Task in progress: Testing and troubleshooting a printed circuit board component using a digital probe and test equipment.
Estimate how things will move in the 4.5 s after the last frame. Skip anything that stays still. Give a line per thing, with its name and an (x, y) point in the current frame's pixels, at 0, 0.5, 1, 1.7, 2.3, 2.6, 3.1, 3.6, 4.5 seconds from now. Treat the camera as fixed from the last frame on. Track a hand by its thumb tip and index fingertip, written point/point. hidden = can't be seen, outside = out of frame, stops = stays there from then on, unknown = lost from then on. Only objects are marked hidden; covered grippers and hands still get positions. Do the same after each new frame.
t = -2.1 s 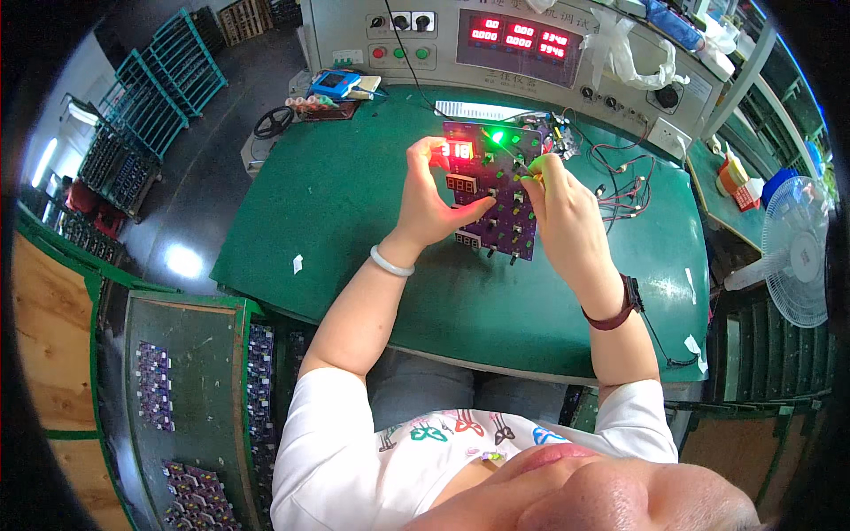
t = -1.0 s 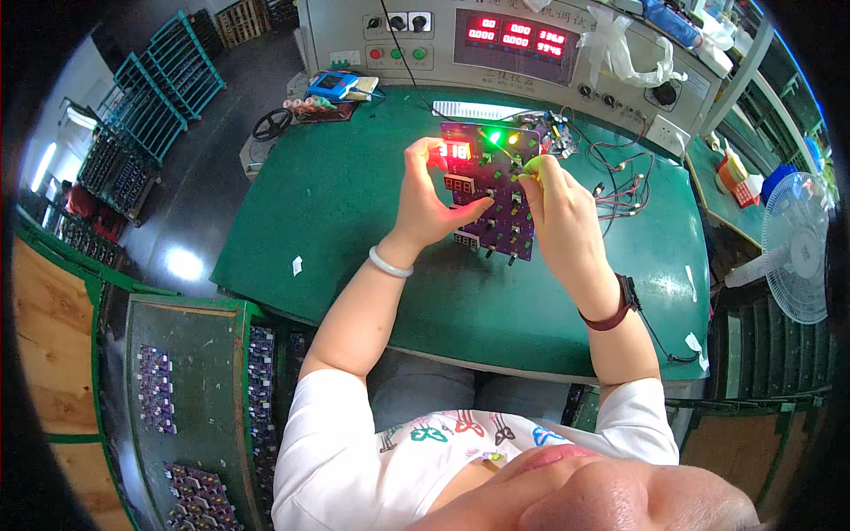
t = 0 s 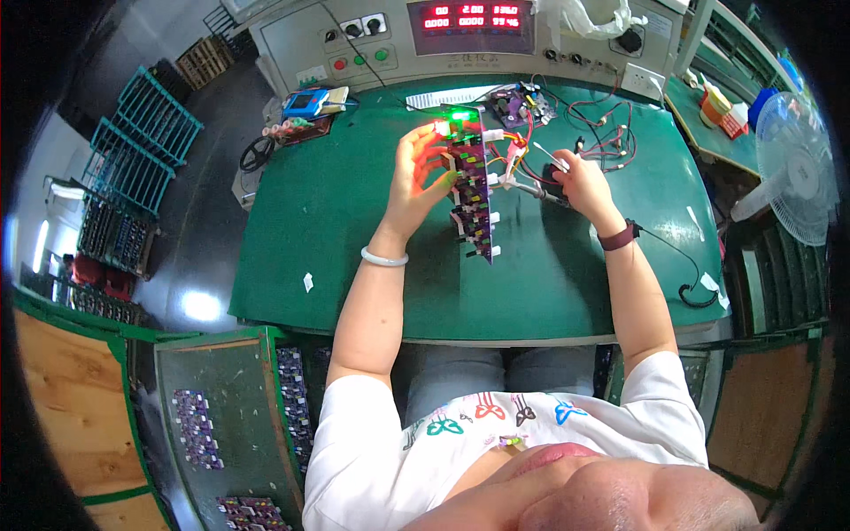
purple circuit board panel: (471, 183) (481, 196) (485, 214) (367, 151) (417, 177) (441, 244) (495, 291) (569, 387) (592, 477)
small orange-handled screwdriver: (559, 163) (573, 191) (558, 167) (571, 200) (603, 373) (613, 396) (610, 399) (619, 392) hidden
orange and yellow test lead with probe: (514, 166) (527, 204) (497, 230) stops
red power lead with white plug: (517, 137) (517, 137) (548, 137) (499, 200) (500, 186) stops
left hand: (459, 176)/(434, 127) (468, 187)/(460, 140) (470, 207)/(484, 165) (342, 133)/(411, 122) (381, 144)/(480, 154) (372, 217)/(511, 219) (508, 258)/(550, 281) (583, 386)/(596, 400) (520, 356)/(528, 367)
right hand: (556, 174)/(557, 156) (535, 185)/(525, 167) (526, 164)/(523, 142) (547, 201)/(534, 204) (588, 380)/(598, 373) (598, 400)/(602, 398) (594, 403)/(594, 401) (627, 385)/(612, 373) (578, 502)/(581, 500)

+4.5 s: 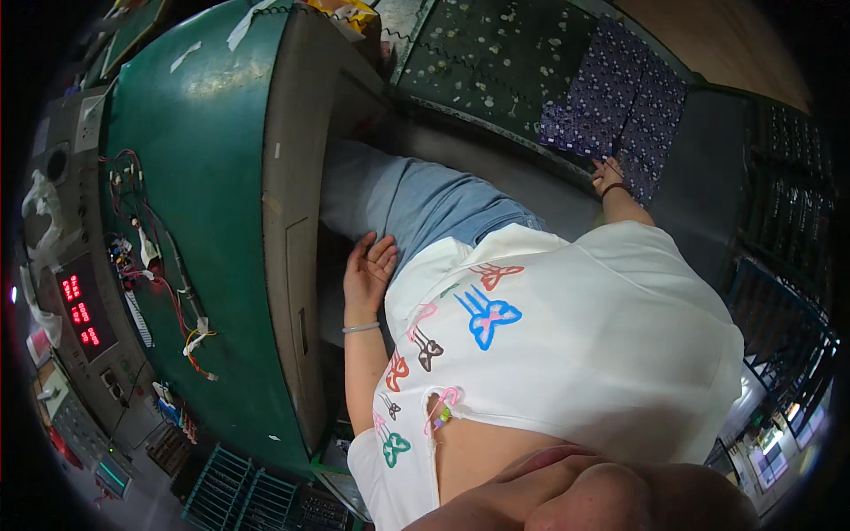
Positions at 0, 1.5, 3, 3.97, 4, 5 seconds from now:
purple circuit board panel: (396, 518) (396, 518) (262, 509) (154, 376) (154, 373) (161, 392)
small orange-handled screwdriver: hidden (195, 222) (180, 310) (167, 298) (166, 296) (186, 304)
red power lead with white plug: (175, 305) (175, 305) (175, 305) hidden hidden (196, 320)
left hand: (357, 243)/(375, 231) (328, 389)/(320, 373) (278, 529)/(244, 486) (169, 411)/(138, 337) (166, 406)/(140, 336) (171, 401)/(152, 361)
right hand: (606, 157)/(605, 152) (201, 234)/(225, 228) (180, 319)/(177, 322) (165, 314)/(166, 316) (162, 310)/(163, 313) (201, 324)/(194, 313)

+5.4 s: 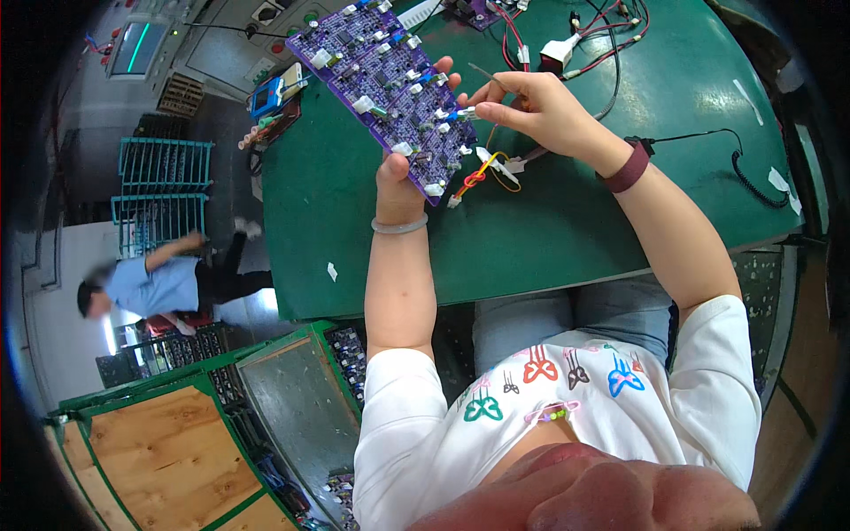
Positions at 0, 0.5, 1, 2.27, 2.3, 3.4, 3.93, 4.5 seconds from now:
small orange-handled screwdriver: (510, 93) (509, 95) (505, 97) (519, 132) (519, 132) (558, 46) (597, 293) hidden
orange and yellow test lead with probe: (491, 165) (491, 165) (491, 165) (493, 146) (493, 146) (489, 124) stops
left hand: (398, 156)/(417, 60) (405, 166)/(423, 63) (407, 163)/(419, 61) (403, 122)/(408, 69) (402, 122)/(406, 69) (433, 88)/(364, 80) (437, 72)/(368, 57) (445, 69)/(352, 63)
right hand: (477, 111)/(484, 108) (477, 117)/(489, 115) (474, 119)/(488, 111) (479, 145)/(479, 131) (479, 144)/(479, 131) (552, 55)/(552, 46) (606, 300)/(602, 293) (648, 234)/(644, 214)

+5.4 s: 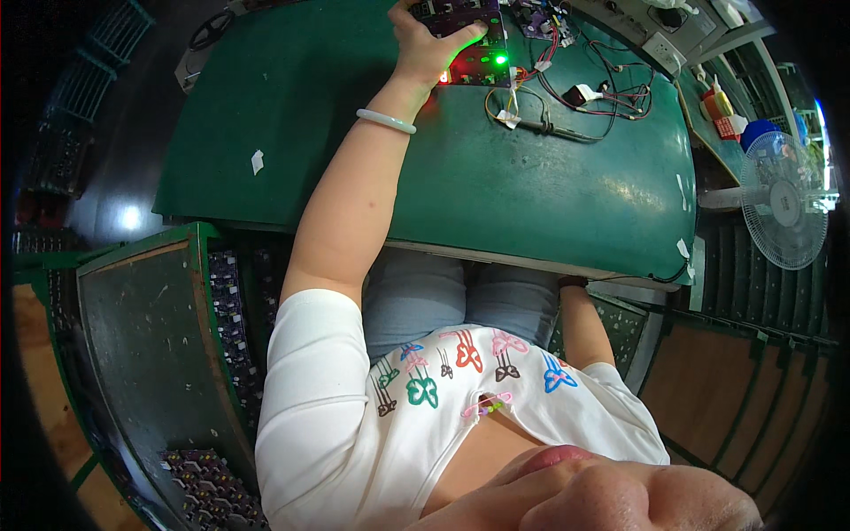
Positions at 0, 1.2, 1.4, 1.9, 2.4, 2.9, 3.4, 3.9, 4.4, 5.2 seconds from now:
small orange-handled screwdriver: hidden hidden hidden hidden (514, 123) (515, 131) (508, 125) (548, 105) (514, 104) (517, 119)
left hand: (479, 31)/(415, 1) (479, 20)/outside (482, 25)/outside (477, 27)/outside (493, 37)/(417, 2) (492, 39)/outside (489, 45)/outside stops
right hand: (548, 241)/(550, 227) (553, 255)/(557, 241) (554, 262)/(559, 248) (605, 256)/(598, 255) (499, 110)/(488, 90) (492, 112)/(498, 103) (488, 114)/(498, 97) (532, 100)/(538, 69) (513, 114)/(520, 101) (507, 120)/(509, 108)

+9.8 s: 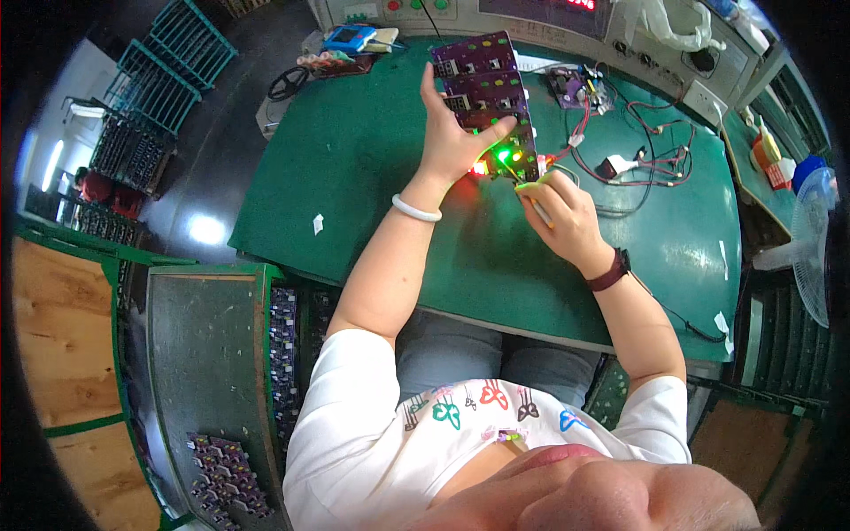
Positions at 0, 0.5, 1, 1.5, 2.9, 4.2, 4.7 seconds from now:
purple circuit board panel: (487, 108) (488, 109) (487, 112) (489, 116) (499, 137) stops
small orange-handled screwdriver: (531, 198) (623, 168) (618, 158) (557, 212) (571, 203) (549, 169) (549, 165)
orange and yellow test lead with probe: (545, 169) (545, 169) (545, 169) (547, 193) (553, 197) (526, 215) (526, 215)
red power lead with white plug: (562, 151) (562, 151) (562, 151) (562, 151) hidden (536, 161) (537, 159)
left hand: (512, 126)/(434, 67) (508, 123)/(436, 73) (495, 122)/(446, 67) (488, 126)/(453, 66) (507, 173)/(484, 82) (494, 201)/(515, 106) (490, 207)/(516, 107)
right hand: (527, 202)/(526, 192) (605, 156)/(607, 143) (596, 167)/(619, 158) (532, 200)/(522, 184) (541, 177)/(539, 162) (529, 169)/(521, 157) (528, 160)/(528, 151)

